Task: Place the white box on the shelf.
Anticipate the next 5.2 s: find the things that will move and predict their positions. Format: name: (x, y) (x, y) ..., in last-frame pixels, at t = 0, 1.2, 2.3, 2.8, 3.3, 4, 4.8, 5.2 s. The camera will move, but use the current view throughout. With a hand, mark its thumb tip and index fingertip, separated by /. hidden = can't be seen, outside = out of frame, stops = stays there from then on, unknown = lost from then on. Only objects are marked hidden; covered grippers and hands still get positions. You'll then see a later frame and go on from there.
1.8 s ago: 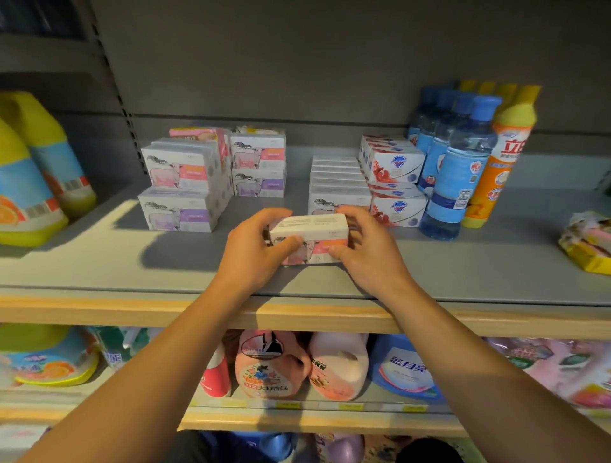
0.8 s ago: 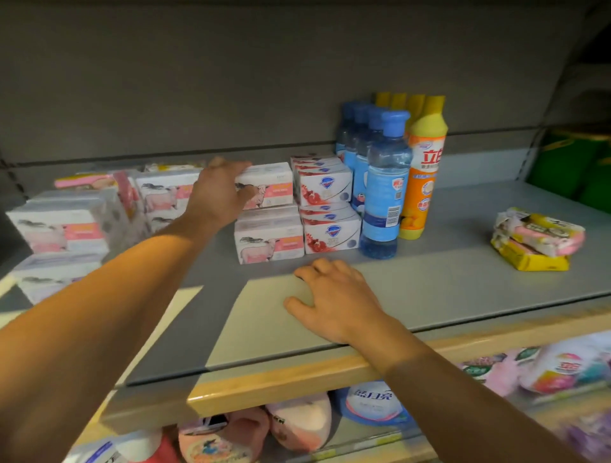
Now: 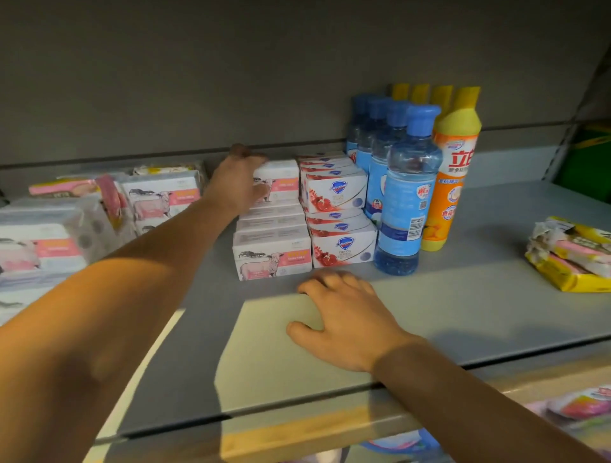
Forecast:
white and pink soap box: (162, 197) (162, 197) (160, 196) (172, 278) (204, 309) (216, 308) (223, 320) (229, 318)
left hand: (266, 186)/(264, 157) (236, 200)/(237, 179) (115, 291)/(124, 285) (121, 275)/(138, 271) (147, 282)/(186, 297) (176, 310)/(178, 286) (188, 321)/(182, 291) (215, 337)/(198, 283)
right hand: (292, 321)/(297, 292) (287, 320)/(290, 286) (170, 198)/(180, 166) (190, 270)/(185, 233) (227, 313)/(232, 276) (238, 318)/(237, 265) (247, 325)/(235, 280) (284, 319)/(288, 277)

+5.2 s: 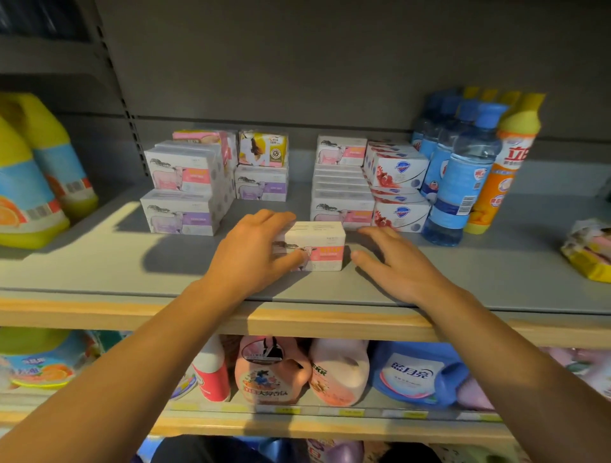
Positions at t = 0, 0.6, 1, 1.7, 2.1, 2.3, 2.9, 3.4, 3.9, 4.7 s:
white and pink soap box: (309, 246) (333, 160) (343, 148) (343, 155) stops
white and purple soap box: (262, 184) (262, 184) (262, 184) (262, 184) (262, 184) (262, 184) (257, 187) (259, 212) (307, 231) (313, 239)
left hand: (303, 253)/(293, 215) (329, 164)/(320, 136) (343, 149)/(336, 132) (328, 153)/(326, 137) (251, 221)/(254, 217) (216, 230)/(218, 220) (199, 214)/(204, 211) (207, 213)/(209, 207) (287, 224)/(289, 218) (283, 217)/(294, 228)
right hand: (352, 252)/(355, 227) (359, 262)/(364, 242) (363, 262)/(362, 243) (362, 261)/(361, 242) (322, 238)/(323, 221) (271, 213)/(272, 193) (262, 191)/(274, 166) (264, 199)/(269, 187) (328, 253)/(332, 213) (348, 219)/(336, 223)

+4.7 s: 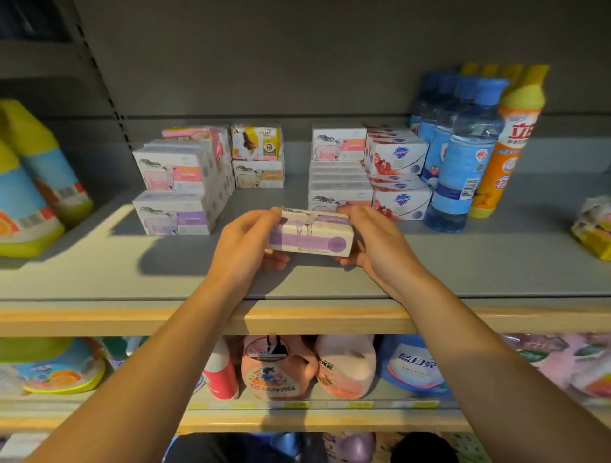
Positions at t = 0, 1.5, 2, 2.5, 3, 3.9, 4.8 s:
white and purple soap box: (310, 233) (293, 200) (333, 142) (340, 149) stops
left hand: (278, 212)/(290, 222) (273, 193)/(265, 173) (320, 134)/(308, 123) (332, 142)/(329, 128) (327, 141)/(323, 120) (220, 226)/(224, 226) (207, 215)/(210, 210)
right hand: (346, 210)/(333, 215) (379, 241)/(387, 227) (378, 243)/(386, 228) (380, 242)/(385, 231) (378, 243)/(384, 230) (252, 173)/(257, 150) (263, 154)/(257, 129)

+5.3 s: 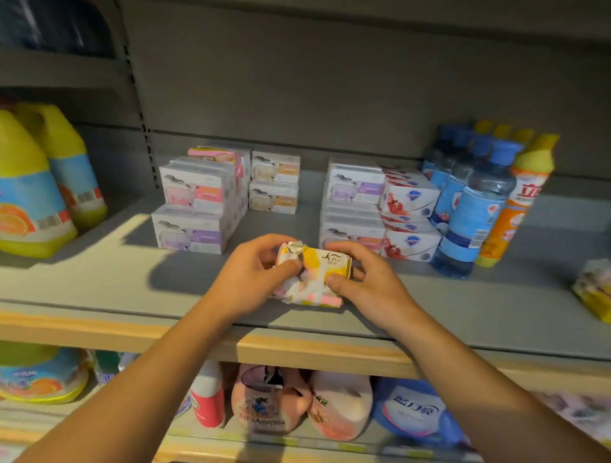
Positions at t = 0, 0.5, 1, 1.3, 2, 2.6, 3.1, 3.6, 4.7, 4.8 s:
crumpled yellow and white soap pack: (312, 276) (313, 265) (320, 275) (324, 270) (434, 293) outside outside outside stops
left hand: (298, 262)/(302, 248) (289, 231)/(304, 261) (298, 266)/(296, 240) (303, 280)/(310, 239) (413, 273)/(419, 277) (502, 342)/(483, 313) (501, 337)/(487, 316) (310, 274)/(307, 258) (203, 264)/(193, 257) (202, 265)/(193, 259)
right hand: (325, 282)/(323, 249) (328, 275)/(330, 260) (331, 277)/(341, 244) (332, 283)/(335, 250) (426, 325)/(441, 266) outside outside (377, 267)/(385, 238) (277, 202)/(281, 183) (272, 205)/(280, 184)

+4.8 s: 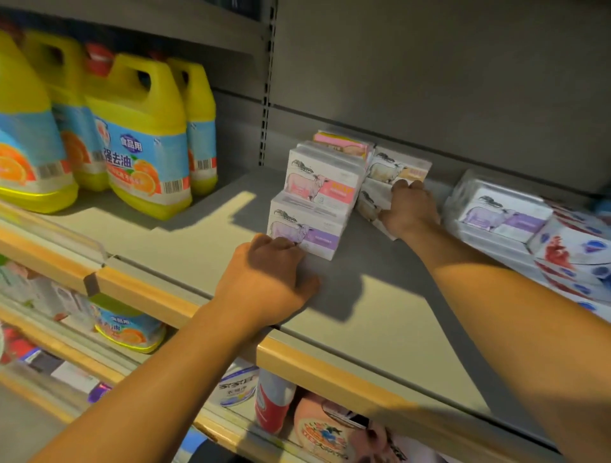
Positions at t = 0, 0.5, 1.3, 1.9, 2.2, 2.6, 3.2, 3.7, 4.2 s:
white and orange soap box: (380, 207) (419, 247) (520, 337) (533, 347) (526, 354) (542, 345) (527, 310) (542, 224) (528, 228)
left hand: (318, 273)/(302, 260) (352, 261)/(342, 244) (482, 304)/(476, 302) (496, 315)/(495, 308) (489, 312)/(471, 273) (498, 339)/(508, 308) (485, 293)/(482, 263) (516, 208)/(504, 185) (505, 225)/(509, 197)
right hand: (387, 214)/(400, 191) (432, 239)/(441, 210) (530, 379)/(551, 311) (591, 336)/(533, 324) (537, 349)/(585, 319) (548, 356)/(588, 306) (561, 360)/(563, 332) (554, 365)/(556, 339) (555, 366)/(555, 339)

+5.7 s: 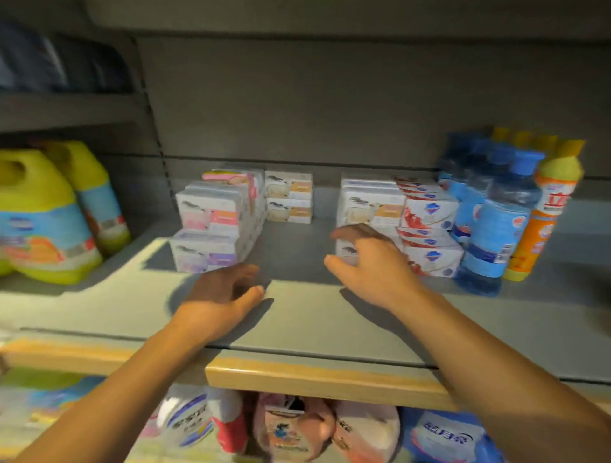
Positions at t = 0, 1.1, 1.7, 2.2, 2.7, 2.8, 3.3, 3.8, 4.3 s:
white and orange soap box: (288, 185) (286, 184) (300, 230) (355, 294) (356, 289) (359, 288) (360, 297) (358, 290) (369, 253)
left hand: (261, 290)/(260, 275) (207, 291)/(200, 286) (228, 293)/(227, 277) (331, 273)/(335, 274) (321, 257)/(342, 289) (326, 258)/(344, 290) (335, 279)/(340, 279) (331, 285)/(335, 260) (351, 249)/(349, 220)
right hand: (328, 257)/(330, 232) (299, 194)/(307, 166) (300, 223)/(308, 204) (366, 303)/(371, 265) (383, 281)/(375, 281) (385, 278)/(376, 281) (376, 299)/(383, 263) (372, 307)/(383, 271) (407, 287)/(417, 257)

